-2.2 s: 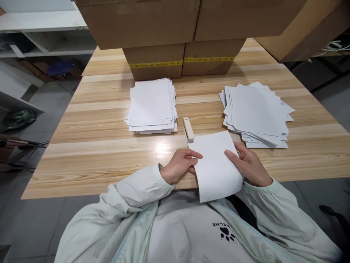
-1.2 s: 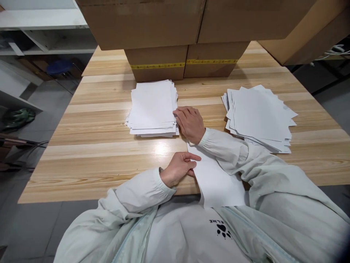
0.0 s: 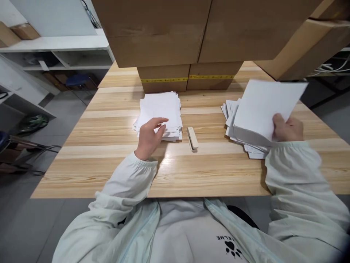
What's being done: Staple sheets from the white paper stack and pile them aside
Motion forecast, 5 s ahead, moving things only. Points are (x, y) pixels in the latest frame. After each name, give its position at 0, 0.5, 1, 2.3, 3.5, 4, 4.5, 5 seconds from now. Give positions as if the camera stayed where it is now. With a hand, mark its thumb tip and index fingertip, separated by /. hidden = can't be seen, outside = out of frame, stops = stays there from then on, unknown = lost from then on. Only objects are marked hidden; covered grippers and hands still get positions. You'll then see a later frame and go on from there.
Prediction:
left hand: (166, 126)/(169, 122) (168, 128)/(167, 124) (172, 128)/(168, 123) (171, 126)/(167, 123) (171, 125)/(167, 123) stops

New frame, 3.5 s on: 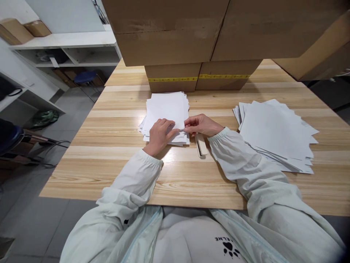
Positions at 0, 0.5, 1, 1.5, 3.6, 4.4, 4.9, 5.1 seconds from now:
set of white paper sheets: (167, 111) (166, 111) (166, 111) (163, 111) (169, 126) (173, 125) (176, 116) (175, 122)
right hand: (183, 132)/(183, 128) (181, 130)/(184, 128) (181, 129)/(182, 126) (183, 130)/(185, 130) (182, 127)/(179, 113) (191, 112)/(190, 111) unknown

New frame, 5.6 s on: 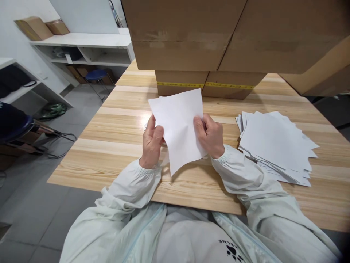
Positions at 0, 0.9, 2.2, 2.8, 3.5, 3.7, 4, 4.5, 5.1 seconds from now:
set of white paper sheets: (178, 129) (196, 184) (234, 213) (230, 197) (226, 198) (227, 202) (232, 205) (285, 134) (274, 149)
left hand: (160, 124)/(164, 113) (180, 162)/(178, 151) (206, 194)/(212, 189) (206, 182)/(212, 177) (204, 181)/(210, 176) (205, 184)/(210, 180) (196, 199)/(206, 208) (192, 143)/(197, 142) (182, 137)/(183, 125)
right hand: (196, 118)/(204, 129) (200, 165)/(199, 162) (240, 192)/(236, 197) (260, 155)/(253, 155) (193, 131)/(190, 125) (199, 130)/(197, 121) (252, 171)/(252, 150) (277, 141)/(273, 138) (247, 130)/(240, 125)

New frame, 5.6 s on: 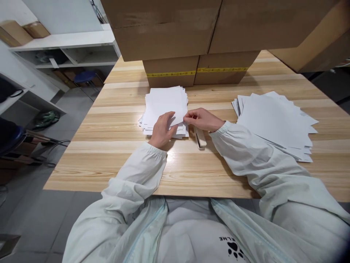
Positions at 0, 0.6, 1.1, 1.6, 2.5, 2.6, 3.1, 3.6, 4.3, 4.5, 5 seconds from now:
set of white paper sheets: (165, 107) (166, 107) (166, 108) (166, 108) (165, 107) (165, 108) (165, 108) (165, 108) (166, 108) (165, 107) (166, 81)
left hand: (174, 126)/(175, 113) (164, 122)/(171, 118) (170, 126)/(168, 110) (167, 120)/(170, 115) (167, 114)/(157, 126) (167, 114)/(156, 126) (167, 115)/(159, 127) (168, 117)/(161, 128) (171, 123)/(171, 122) (161, 116)/(160, 120) (163, 123)/(167, 119)
right hand: (184, 120)/(184, 124) (183, 127)/(179, 120) (180, 126)/(178, 120) (175, 114)/(175, 115) (174, 111)/(174, 111) (174, 111)/(175, 111) (175, 116)/(175, 112) (175, 119)/(175, 113) (177, 117)/(176, 113) (178, 112)/(176, 108) (185, 96)/(177, 105)

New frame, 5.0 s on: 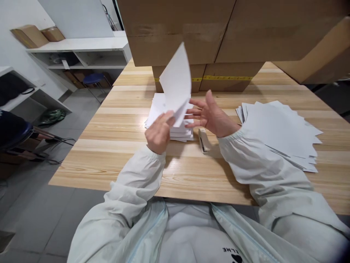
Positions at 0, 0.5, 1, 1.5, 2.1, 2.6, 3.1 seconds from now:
set of white paper sheets: (177, 85) (217, 124) (196, 146) (197, 147) (199, 146) (203, 139) (210, 152)
left hand: (171, 125)/(174, 121) (181, 128)/(175, 112) (186, 132)/(174, 116) (185, 134)/(170, 121) (186, 136)/(179, 133) (178, 132)/(190, 135) unknown
right hand: (193, 101)/(184, 108) (217, 136)/(211, 131) (211, 143)/(222, 119) (212, 143)/(225, 120) (213, 143)/(226, 120) (281, 125)/(268, 126) (228, 136)/(229, 145)

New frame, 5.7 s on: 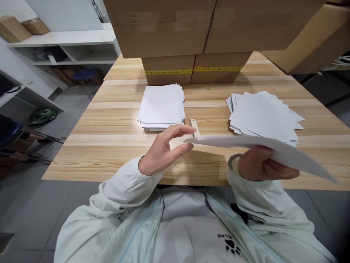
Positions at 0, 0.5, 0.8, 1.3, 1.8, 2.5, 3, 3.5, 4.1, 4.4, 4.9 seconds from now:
set of white paper sheets: (257, 148) (216, 139) (216, 135) (218, 135) (221, 178) (219, 168) (216, 171) (233, 179) (277, 91) (257, 113) (257, 113)
left hand: (195, 148)/(198, 135) (199, 135)/(196, 113) (199, 135)/(196, 114) (195, 137)/(183, 113) (203, 169)/(205, 166) (200, 160)/(207, 158) (201, 160)/(207, 157) (212, 173)/(220, 177) (178, 113)/(178, 107) (168, 124)/(165, 117) (166, 124)/(165, 115)

